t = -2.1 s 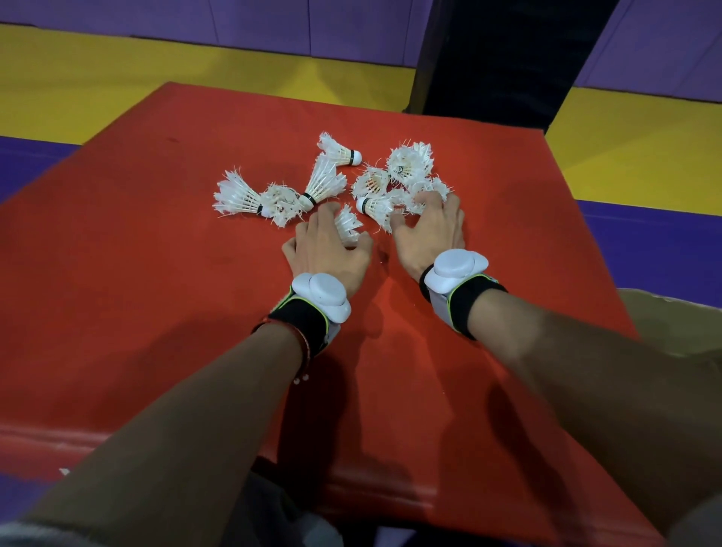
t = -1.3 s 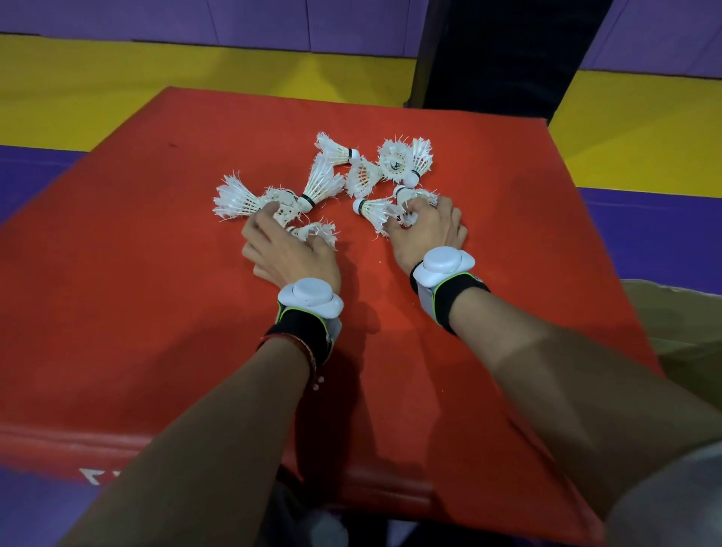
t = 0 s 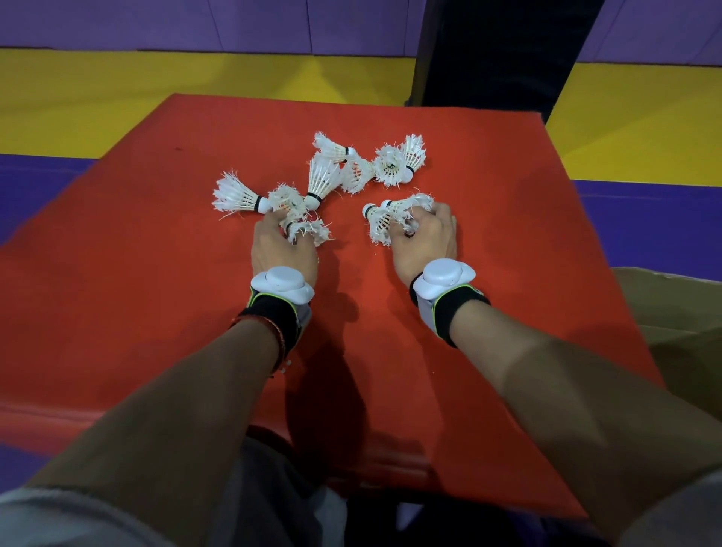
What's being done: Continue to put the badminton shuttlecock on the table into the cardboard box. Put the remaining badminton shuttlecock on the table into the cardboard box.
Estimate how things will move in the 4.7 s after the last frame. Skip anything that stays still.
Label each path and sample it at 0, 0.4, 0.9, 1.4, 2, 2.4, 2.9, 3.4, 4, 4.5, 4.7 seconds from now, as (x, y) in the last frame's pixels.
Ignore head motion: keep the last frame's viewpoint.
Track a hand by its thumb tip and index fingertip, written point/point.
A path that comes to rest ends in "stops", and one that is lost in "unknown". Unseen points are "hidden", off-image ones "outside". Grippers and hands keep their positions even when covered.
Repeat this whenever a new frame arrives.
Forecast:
bunch of white shuttlecocks: (395, 215) (413, 247) (539, 278) outside outside hidden hidden hidden hidden hidden hidden
bunch of white shuttlecocks: (298, 217) (302, 234) (444, 251) (670, 305) outside hidden hidden hidden hidden hidden hidden
bunch of white shuttlecocks: (337, 177) (337, 177) (337, 177) (337, 177) (337, 177) (337, 177) (337, 177) (337, 177) (337, 177) (354, 168) (357, 168)
left hand: (301, 233)/(283, 212) (303, 263)/(289, 226) (427, 280)/(430, 256) (651, 321)/(654, 302) outside (718, 369)/outside (559, 300)/(585, 280) (382, 260)/(398, 235) (332, 190)/(324, 171) (349, 167)/(325, 155) (350, 163)/(325, 150)
right hand: (397, 223)/(408, 218) (418, 255)/(428, 245) (550, 288)/(553, 271) outside outside outside (694, 335)/(665, 324) (503, 267)/(487, 259) (414, 188)/(412, 170) (390, 160)/(420, 132) (385, 159)/(418, 127)

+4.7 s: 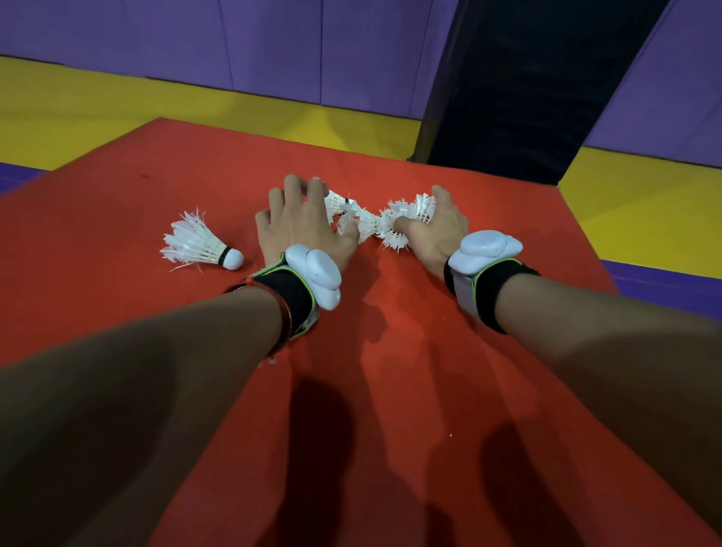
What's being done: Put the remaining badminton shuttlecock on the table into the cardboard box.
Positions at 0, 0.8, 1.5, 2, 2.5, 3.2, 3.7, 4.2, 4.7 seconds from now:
bunch of white shuttlecocks: (406, 219) (420, 227) (436, 265) (419, 328) (401, 364) (399, 345) (377, 332) (361, 321) (501, 363)
bunch of white shuttlecocks: (359, 224) (359, 224) (358, 256) (333, 315) (293, 343) (296, 336) (268, 317) (294, 307) (372, 324)
left hand: (351, 219)/(321, 200) (338, 221)/(328, 214) (360, 237)/(348, 235) (316, 298)/(313, 301) (299, 361)/(246, 337) (310, 356)/(276, 311) (288, 332)/(205, 292) (293, 329)/(261, 267) (362, 332)/(319, 270)
right hand: (394, 219)/(436, 187) (423, 230)/(450, 210) (448, 271)/(472, 258) (435, 343)/(459, 324) (418, 386)/(445, 362) (412, 361)/(444, 347) (388, 345)/(421, 326) (377, 330)/(403, 316) (522, 385)/(542, 358)

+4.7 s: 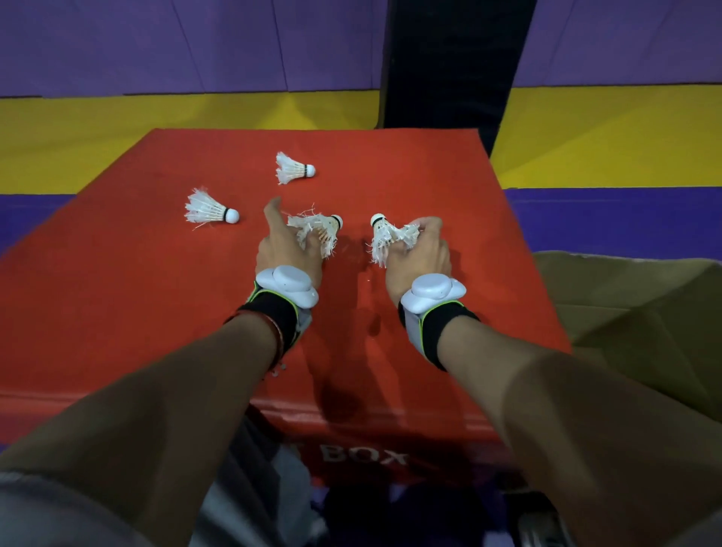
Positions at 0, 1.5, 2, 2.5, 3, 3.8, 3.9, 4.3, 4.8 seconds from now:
white shuttlecock: (210, 209) (210, 209) (210, 209) (210, 209) (210, 209) (218, 195) (219, 198) (234, 198) (332, 210)
white shuttlecock: (293, 169) (293, 169) (293, 169) (293, 169) (293, 169) (286, 175) (287, 179) (301, 199) (407, 200)
left hand: (307, 231)/(276, 199) (573, 267)/(562, 243) (380, 230)/(377, 210) (271, 232)/(272, 211) (218, 219)/(213, 193) (218, 205)/(208, 191) (221, 209)/(208, 194) (247, 204)/(222, 197) (351, 212)/(314, 207)
right hand: (402, 245)/(412, 229) (676, 337)/(683, 315) (493, 275)/(490, 251) (383, 247)/(376, 230) (323, 198)/(318, 180) (282, 185)/(292, 168) (284, 188)/(292, 171) (299, 210)/(308, 194) (398, 209)/(417, 199)

